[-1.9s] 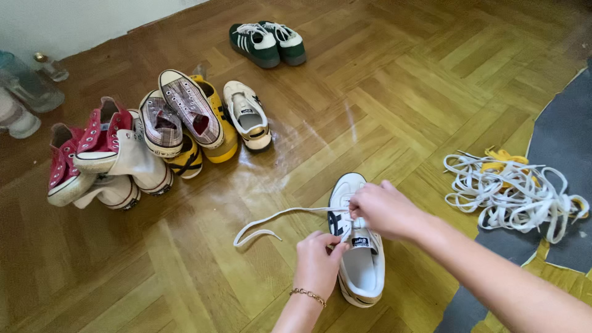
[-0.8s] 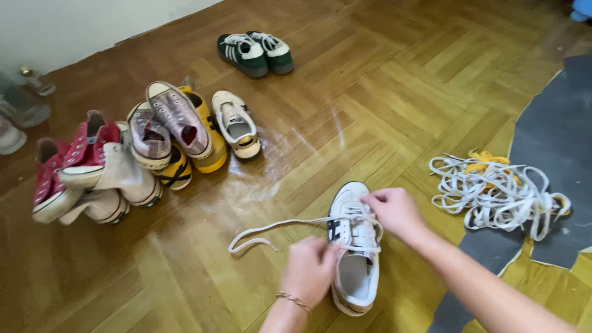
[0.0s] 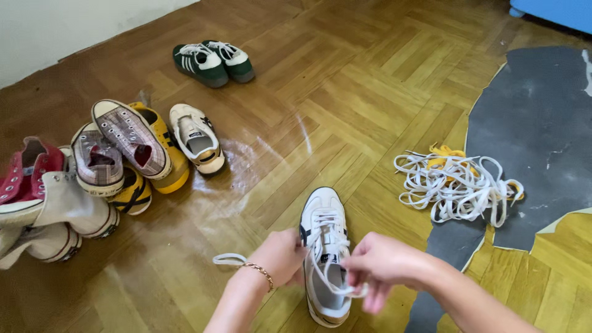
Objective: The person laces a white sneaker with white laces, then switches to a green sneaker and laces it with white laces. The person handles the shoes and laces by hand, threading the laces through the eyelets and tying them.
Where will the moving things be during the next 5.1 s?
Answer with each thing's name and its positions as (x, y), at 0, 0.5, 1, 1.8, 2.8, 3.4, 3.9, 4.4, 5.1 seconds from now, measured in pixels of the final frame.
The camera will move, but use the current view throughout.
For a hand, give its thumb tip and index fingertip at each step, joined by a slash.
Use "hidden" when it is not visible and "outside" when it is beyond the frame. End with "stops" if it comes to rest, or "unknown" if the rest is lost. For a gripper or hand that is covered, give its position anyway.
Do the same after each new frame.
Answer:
white shoelace: (316, 250) (315, 254) (317, 249) (309, 235) (301, 256) (298, 254) (300, 249) (301, 251) (292, 246)
left hand: (301, 250)/(298, 258) (321, 223)/(331, 217) (327, 216)/(324, 217) (302, 224)/(303, 213) (311, 219)/(319, 219) (307, 221)/(315, 220) (299, 215)/(305, 207) (312, 216)/(315, 218) (307, 227)/(319, 222)
right hand: (346, 264)/(359, 286) (333, 261)/(335, 255) (343, 242)/(344, 230) (341, 240)/(341, 232) (340, 246)/(333, 227) (331, 256)/(325, 224) (332, 245)/(323, 225) (334, 245)/(327, 227) (329, 245)/(326, 231)

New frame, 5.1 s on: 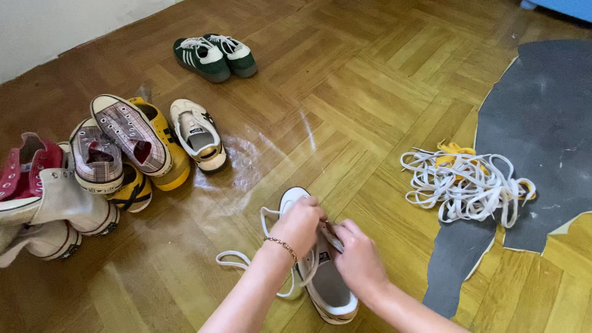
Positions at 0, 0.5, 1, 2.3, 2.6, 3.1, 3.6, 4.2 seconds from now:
white shoelace: (294, 245) (296, 235) (295, 237) (283, 238) (290, 239) (286, 235) (289, 230) (285, 234)
left hand: (309, 225)/(322, 221) (295, 225)/(303, 210) (296, 215)/(299, 215) (309, 223)/(315, 213) (300, 205)/(300, 205) (303, 200)/(305, 194) (294, 241)/(284, 227) (317, 269)/(302, 256)
right hand: (332, 245)/(329, 230) (329, 244)/(326, 222) (330, 242)/(326, 224) (332, 243)/(323, 225) (329, 244)/(323, 224) (329, 244)/(325, 229) (325, 245)/(319, 217) (310, 232)/(310, 230)

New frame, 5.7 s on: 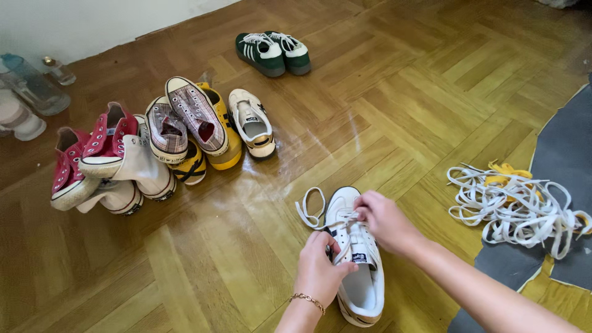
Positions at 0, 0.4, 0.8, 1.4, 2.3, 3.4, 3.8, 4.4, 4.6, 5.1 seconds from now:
white shoelace: (336, 220) (329, 223) (332, 220) (324, 219) (337, 221) (338, 218) (324, 220) stops
left hand: (355, 268)/(333, 254) (355, 269)/(333, 255) (356, 265)/(335, 253) (349, 260)/(337, 277) (347, 264)/(336, 247) (349, 268)/(336, 252) stops
right hand: (360, 210)/(355, 207) (349, 232)/(346, 231) (355, 216)/(351, 212) (346, 228)/(346, 224) (352, 211)/(348, 210) (368, 203)/(368, 198) (353, 228)/(347, 226) (349, 229)/(341, 226) (351, 223)/(349, 222) (353, 227)/(351, 228)

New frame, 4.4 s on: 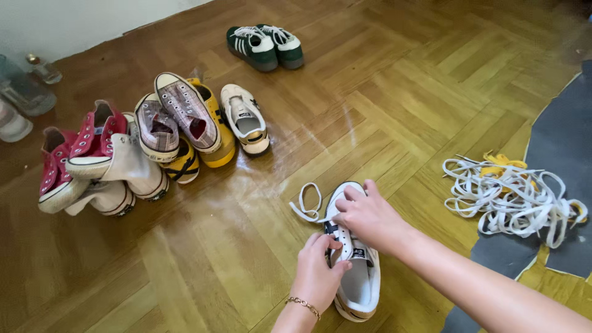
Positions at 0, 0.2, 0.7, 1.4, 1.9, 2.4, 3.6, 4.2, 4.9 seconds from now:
white shoelace: (323, 216) (323, 216) (324, 218) (335, 219) (359, 216) (364, 228) (364, 225) (357, 226) (353, 224)
left hand: (349, 265)/(337, 248) (349, 265)/(337, 249) (349, 266)/(338, 250) (352, 266)/(339, 246) (334, 225)/(332, 217) (347, 226)/(336, 232) (349, 213)/(357, 208) (346, 214)/(353, 210) (347, 215)/(351, 210)
right hand: (349, 225)/(340, 222) (350, 219)/(349, 219) (353, 223)/(350, 224) (351, 238)/(354, 240) (377, 222)/(380, 214) (373, 244)/(384, 263) (366, 229)/(363, 220) (360, 227)/(357, 215) (362, 229)/(355, 216)

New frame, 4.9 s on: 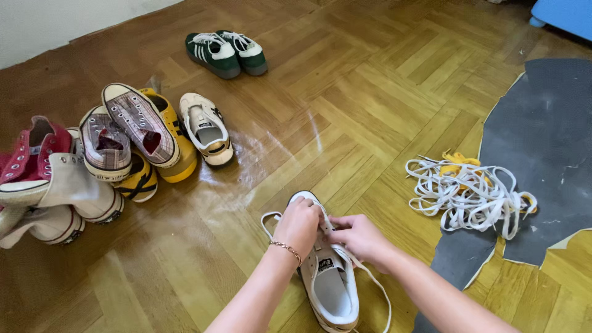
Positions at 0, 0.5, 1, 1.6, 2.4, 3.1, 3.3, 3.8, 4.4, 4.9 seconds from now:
white shoelace: (322, 233) (318, 232) (306, 231) (296, 230) (278, 222) (296, 230) (270, 219) (293, 230) (274, 228) (271, 228)
left hand: (315, 224)/(319, 220) (310, 224)/(318, 212) (288, 207)/(290, 200) (282, 213)/(278, 211) (315, 228)/(320, 218) (284, 212)/(285, 210) (314, 226)/(317, 207) (284, 219)/(288, 218) (330, 258)/(298, 236) (311, 270)/(311, 255)
right hand: (330, 239)/(324, 224) (327, 240)/(326, 225) (327, 240)/(328, 225) (324, 243)/(323, 225) (327, 241)/(322, 228) (326, 241)/(328, 224) (327, 241)/(323, 226) (324, 241)/(326, 222) (311, 228)/(311, 226) (309, 223)/(314, 218)

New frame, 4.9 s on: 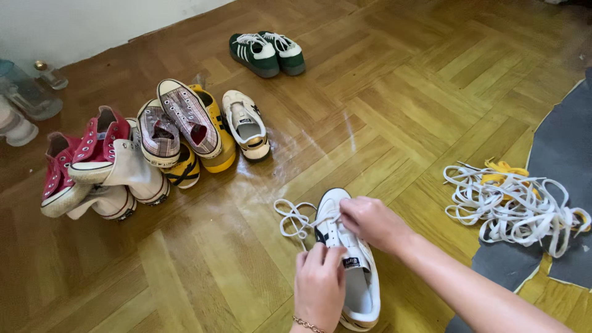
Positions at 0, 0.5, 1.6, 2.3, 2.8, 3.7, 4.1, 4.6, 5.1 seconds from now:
left hand: (342, 264)/(344, 250) (332, 267)/(334, 260) (331, 272)/(332, 251) stops
right hand: (342, 219)/(348, 215) (339, 226)/(335, 222) (339, 223)/(326, 211) (343, 223)/(335, 218) (345, 204)/(343, 202) (338, 227)/(323, 216) (340, 217)/(336, 214) (337, 219)/(336, 216) (335, 224)/(334, 221)

